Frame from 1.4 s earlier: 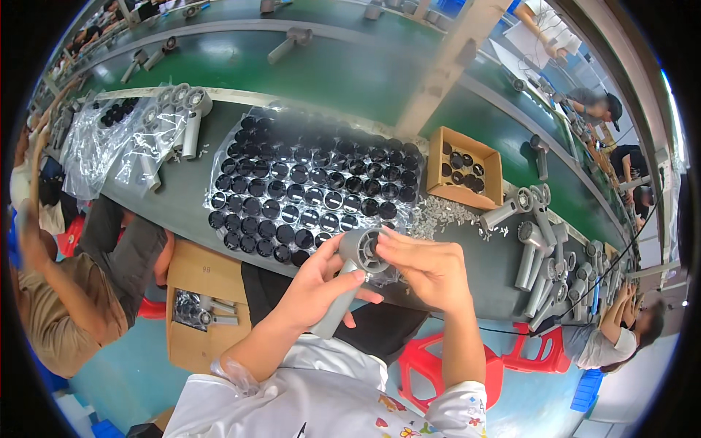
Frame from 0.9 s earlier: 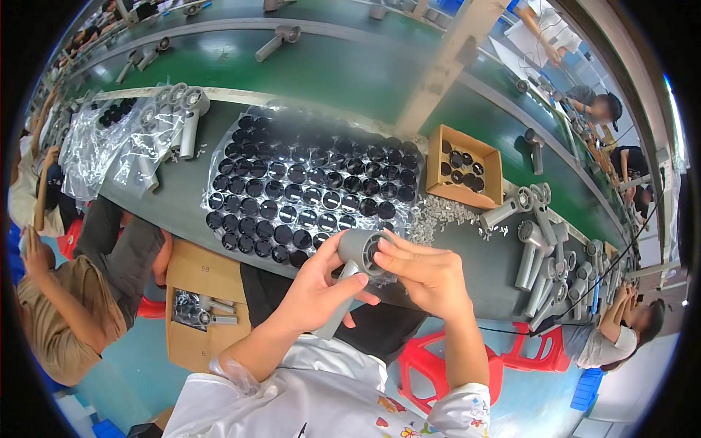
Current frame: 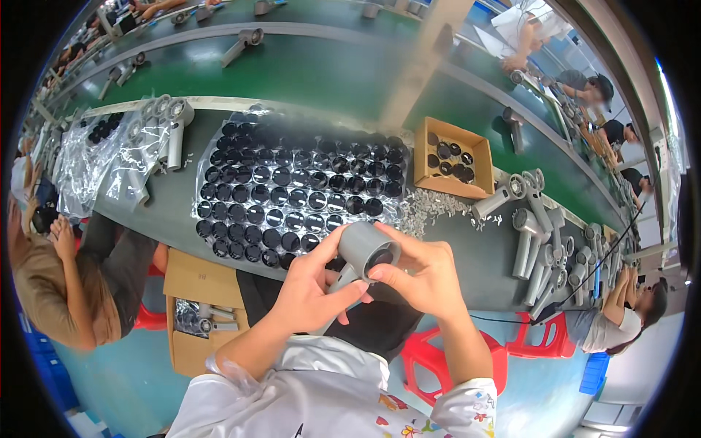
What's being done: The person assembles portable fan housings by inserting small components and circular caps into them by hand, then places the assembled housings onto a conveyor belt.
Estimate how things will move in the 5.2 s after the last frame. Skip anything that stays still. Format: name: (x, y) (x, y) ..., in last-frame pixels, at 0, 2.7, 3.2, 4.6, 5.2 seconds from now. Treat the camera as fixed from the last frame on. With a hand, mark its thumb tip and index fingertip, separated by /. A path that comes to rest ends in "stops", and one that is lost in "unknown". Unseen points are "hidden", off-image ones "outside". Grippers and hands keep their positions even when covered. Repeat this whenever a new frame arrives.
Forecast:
gray fan housing: (357, 268) (361, 235) (329, 126) (305, 63) (305, 63)
gray fan housing: (514, 127) (514, 127) (514, 127) (462, 83) (366, 248)
black circular cap: (380, 260) (349, 210) (336, 93) (302, 46) (302, 46)
left hand: (362, 285)/(353, 224) (167, 326)/(106, 237) (340, 144)/(341, 145) (223, 220)/(232, 211) (355, 251)/(345, 220)
right hand: (369, 280)/(378, 226) (364, 279)/(359, 259) (402, 254)/(407, 220) (453, 85)/(449, 86) (427, 265)/(425, 254)

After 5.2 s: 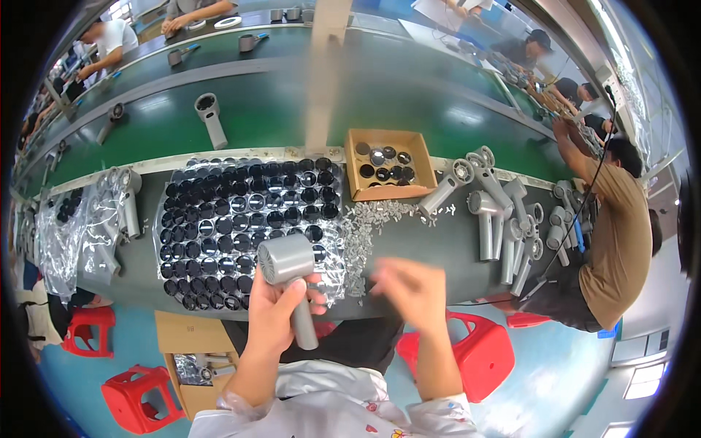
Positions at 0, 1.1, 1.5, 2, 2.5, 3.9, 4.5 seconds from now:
gray fan housing: (294, 283) (273, 302) (269, 304) (264, 305) (247, 302) (289, 310) (286, 308)
small gray plastic component: hidden (320, 280) (297, 288) (292, 292) hidden hidden hidden
left hand: (302, 281)/(290, 253) (275, 287)/(302, 282) (266, 291)/(294, 288) (260, 296)/(294, 291) (233, 288)/(279, 271) (285, 287)/(292, 254) (289, 289)/(281, 252)
right hand: (378, 277)/(376, 266) (338, 279)/(337, 270) (304, 292)/(298, 282) (301, 300)/(291, 290) (320, 297)/(298, 279) (332, 285)/(323, 264) (326, 285)/(323, 265)

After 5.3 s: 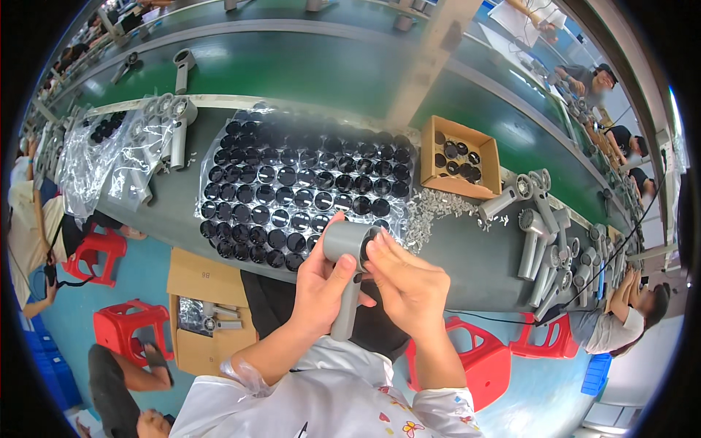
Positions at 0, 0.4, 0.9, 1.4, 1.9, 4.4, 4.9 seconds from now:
gray fan housing: (350, 272) (352, 269) (346, 289) (342, 296) (331, 291) (333, 264) (359, 259)
black circular cap: (370, 245) (369, 243) (371, 286) (367, 297) (352, 283) (311, 258) (360, 232)
left hand: (348, 253)/(338, 216) (353, 249)/(343, 215) (341, 267)/(350, 244) (348, 269)/(352, 253) (338, 252)/(347, 246) unknown
right hand: (376, 268)/(370, 241) (380, 276)/(367, 241) (359, 304)/(369, 247) (360, 301)/(361, 259) (356, 284)/(358, 252) (349, 303)/(350, 272) (379, 304)/(352, 283)

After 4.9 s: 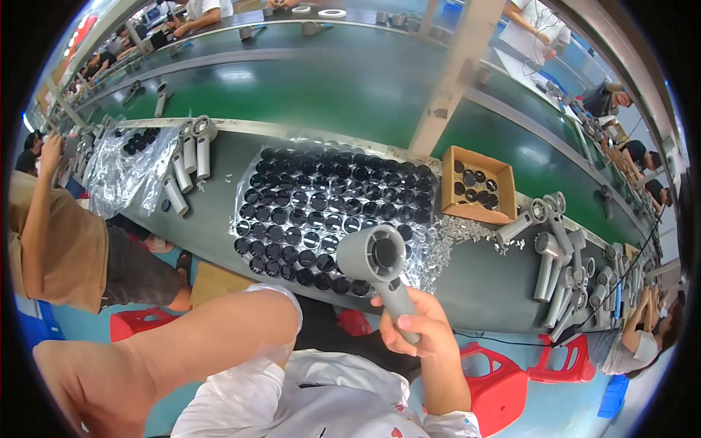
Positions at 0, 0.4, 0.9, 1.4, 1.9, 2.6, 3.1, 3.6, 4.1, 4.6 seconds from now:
gray fan housing: (383, 276) (389, 272) (520, 136) (515, 148) (515, 148) hidden hidden hidden hidden hidden
gray fan housing: (522, 222) (522, 222) (522, 222) (522, 222) (531, 222) (382, 296) (367, 296) (388, 295) (378, 288) (375, 289)
black circular cap: (384, 253) (387, 252) (515, 117) (512, 134) hidden hidden hidden hidden hidden hidden
small gray plastic component: hidden hidden hidden hidden hidden (502, 247) (495, 246) (438, 301) (399, 297) (391, 298)
right hand: (400, 320)/(375, 300) (403, 313)/(377, 294) (511, 129)/(505, 140) (531, 164)/(529, 172) (521, 220)/(518, 236) (471, 281)/(466, 281) (493, 252)/(497, 254) (447, 295)/(450, 284) (405, 297)/(405, 290) (399, 299)/(396, 294)

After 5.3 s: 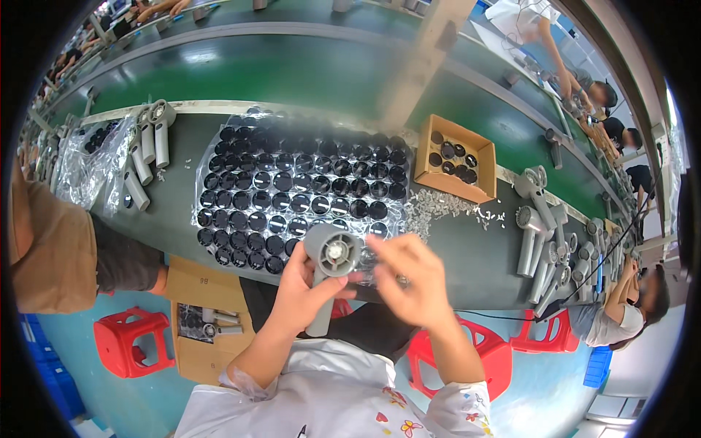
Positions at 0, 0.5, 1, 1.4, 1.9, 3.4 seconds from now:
gray fan housing: (329, 272) (324, 270) (324, 270) (332, 276) (351, 276) (346, 277)
black circular cap: (378, 230) (378, 230) (396, 228) (408, 238) (383, 245) (363, 262)
left hand: (343, 276)/(334, 244) (338, 271)/(329, 235) (339, 272)/(328, 235) (349, 281)/(332, 228) (368, 279)/(345, 222) (354, 278)/(345, 226)
right hand: (381, 270)/(369, 244) (410, 227)/(407, 229) (397, 226)/(398, 225) (409, 240)/(404, 222) (387, 257)/(388, 234) (381, 280)/(379, 240)

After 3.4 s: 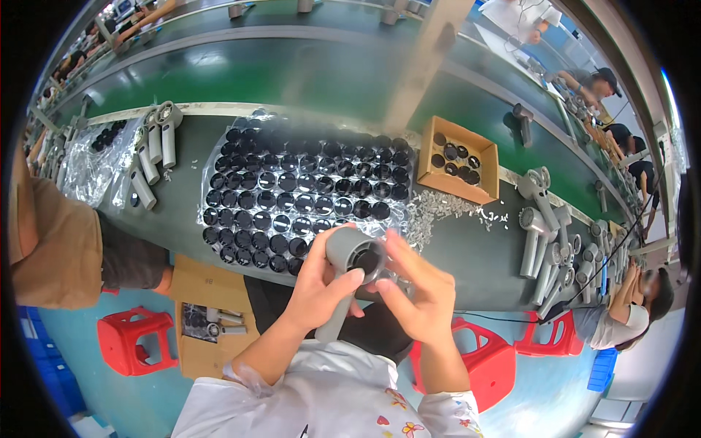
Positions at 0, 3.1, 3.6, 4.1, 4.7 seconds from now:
gray fan housing: (348, 276) (310, 279) (309, 269) (432, 230) (360, 91)
black circular cap: (366, 261) (281, 278) (284, 259) (425, 202) (337, 67)
right hand: (383, 279)/(381, 239) (321, 318)/(321, 274) (326, 301)/(328, 260) (385, 272)/(401, 232) (538, 199)/(552, 197)

